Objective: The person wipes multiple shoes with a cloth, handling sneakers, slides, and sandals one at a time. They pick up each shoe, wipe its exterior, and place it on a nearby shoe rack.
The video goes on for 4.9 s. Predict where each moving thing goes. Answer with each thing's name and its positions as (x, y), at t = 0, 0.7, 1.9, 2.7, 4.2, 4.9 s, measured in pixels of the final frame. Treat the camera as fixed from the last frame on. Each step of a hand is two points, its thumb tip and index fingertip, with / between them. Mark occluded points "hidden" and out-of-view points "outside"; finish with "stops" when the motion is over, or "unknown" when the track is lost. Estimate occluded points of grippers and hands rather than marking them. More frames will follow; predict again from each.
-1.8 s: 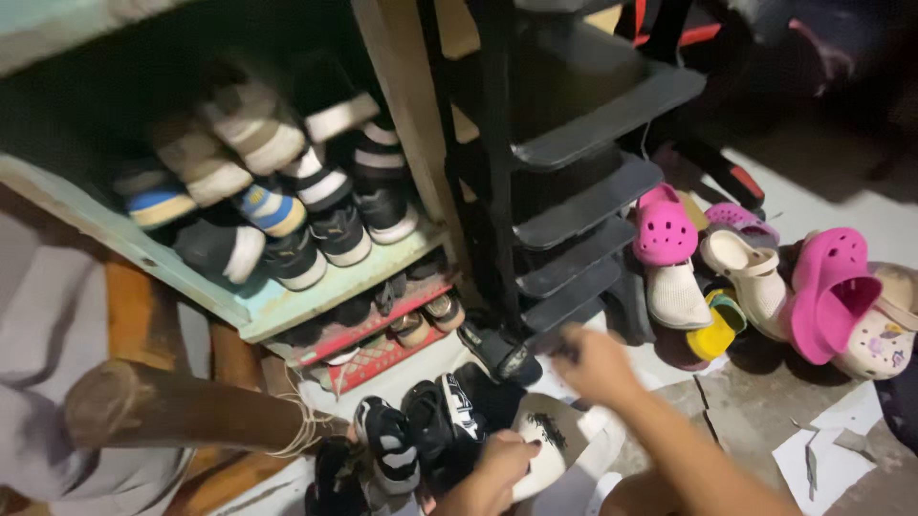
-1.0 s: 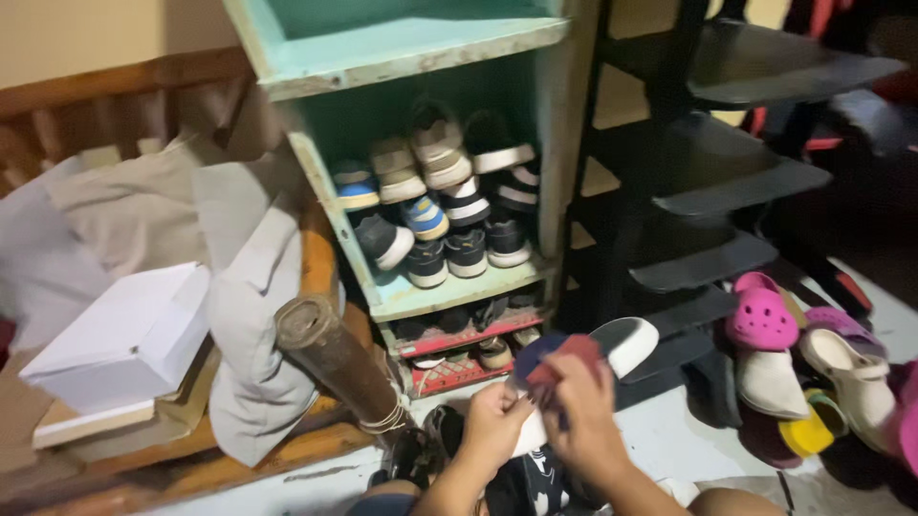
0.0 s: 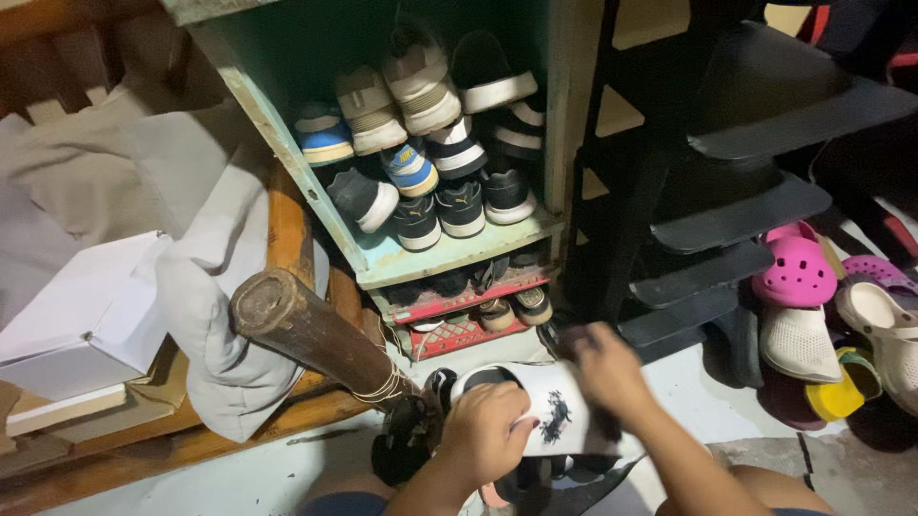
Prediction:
white slide sandal with black insole: (542, 410) (519, 374) (487, 376) (499, 361) (550, 354) (510, 366)
red and navy cloth: (571, 341) (574, 357) (552, 316) (609, 321) (611, 342) (591, 299)
left hand: (536, 425)/(520, 417) (510, 381)/(511, 371) (520, 389)/(515, 356) (503, 386)/(506, 361) (503, 371)/(474, 333) (502, 358)/(515, 345)
right hand: (581, 337)/(588, 323) (556, 367)/(551, 354) (563, 370)/(546, 333) (590, 339)/(590, 321) (587, 331)/(594, 331) (583, 348)/(579, 313)

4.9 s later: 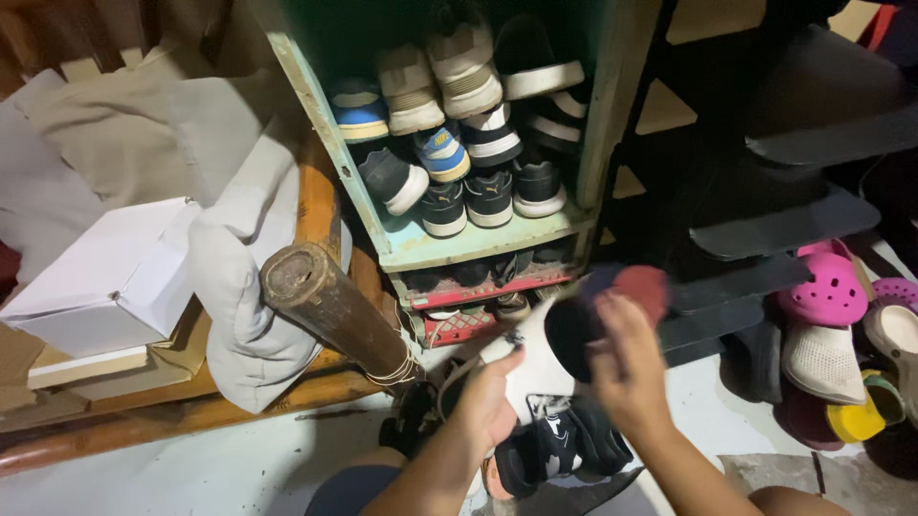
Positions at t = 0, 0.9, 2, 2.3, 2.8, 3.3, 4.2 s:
white slide sandal with black insole: (528, 358) (486, 341) (520, 341) (522, 346) (512, 311) (519, 315) (500, 344)
red and navy cloth: (622, 297) (593, 310) (619, 324) (594, 340) (564, 352) (569, 358) (604, 346)
left hand: (521, 350)/(534, 338) (555, 382)/(555, 373) (507, 335)/(507, 316) (484, 327)/(505, 315) (472, 321)/(491, 297) (539, 347)/(529, 320) (479, 312)/(481, 304)
right hand: (610, 345)/(608, 310) (584, 359)/(577, 324) (615, 327)/(598, 323) (586, 349)/(587, 317) (512, 410)/(557, 338) (544, 368)/(572, 321) (597, 404)/(595, 345)

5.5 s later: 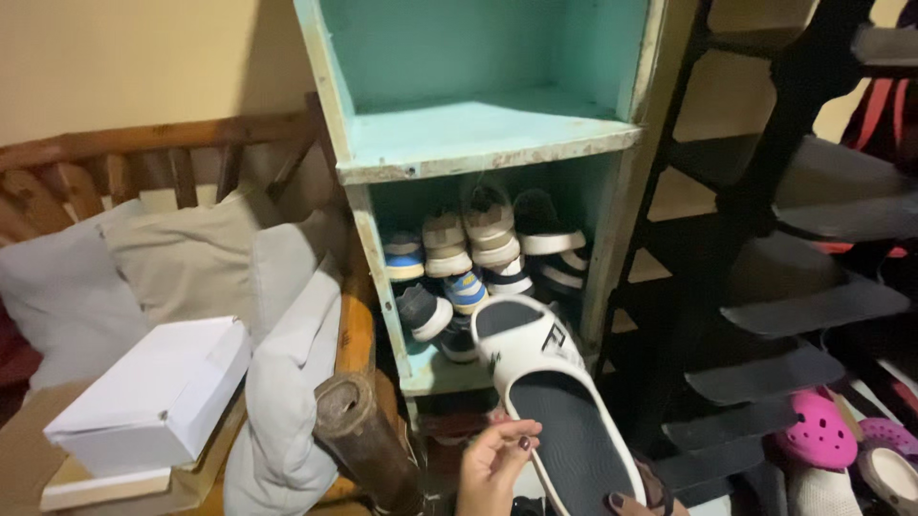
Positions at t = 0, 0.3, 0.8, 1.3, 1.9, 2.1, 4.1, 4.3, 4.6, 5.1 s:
white slide sandal with black insole: (552, 404) (572, 310) (562, 218) (550, 199) (548, 195) (556, 199) stops
red and navy cloth: (653, 490) (590, 418) (585, 265) (572, 251) (597, 383) (613, 417) hidden hidden (795, 496) (609, 478)
left hand: (523, 444)/(531, 429) (495, 393)/(499, 387) (561, 242)/(551, 201) (554, 230)/(551, 207) (559, 258)/(546, 231) (563, 326)/(553, 305) outside outside/(603, 512) outside/(580, 498) (547, 511)/(527, 479)
right hand: (610, 451)/(613, 439) (633, 368)/(620, 359) (586, 225)/(577, 231) (580, 215)/(567, 229) (621, 370)/(605, 374) (626, 402)/(611, 410) unknown

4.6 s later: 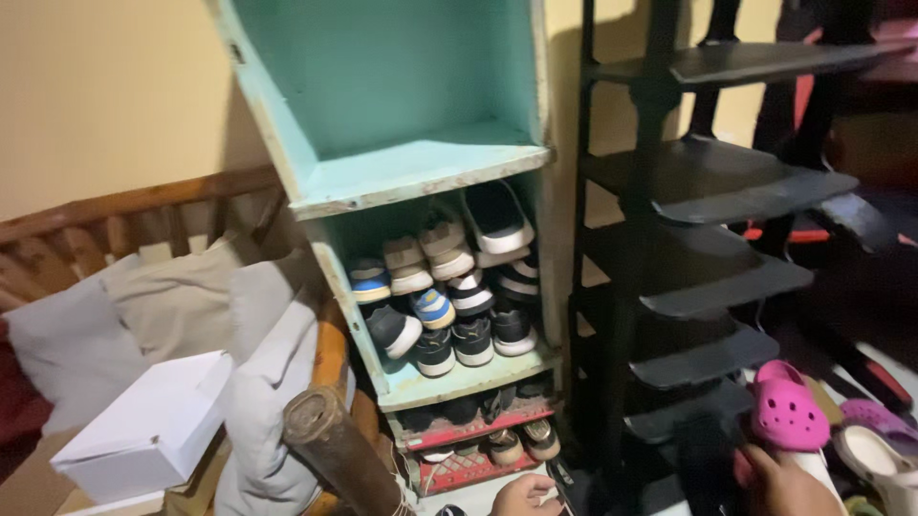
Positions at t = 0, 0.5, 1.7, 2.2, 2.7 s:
red and navy cloth: (744, 462) (572, 460) (559, 445) (510, 475) (600, 442)
glossy black shoe: hidden (522, 460) outside (527, 461) (525, 481)
left hand: (560, 503)/(552, 485) (507, 489)/(494, 465) outside/(507, 484) outside/(514, 484) outside/(505, 475)
right hand: (747, 485)/(744, 445) (561, 467)/(561, 430) (543, 490)/(532, 449) (529, 508)/(516, 474) (597, 443)/(591, 462)

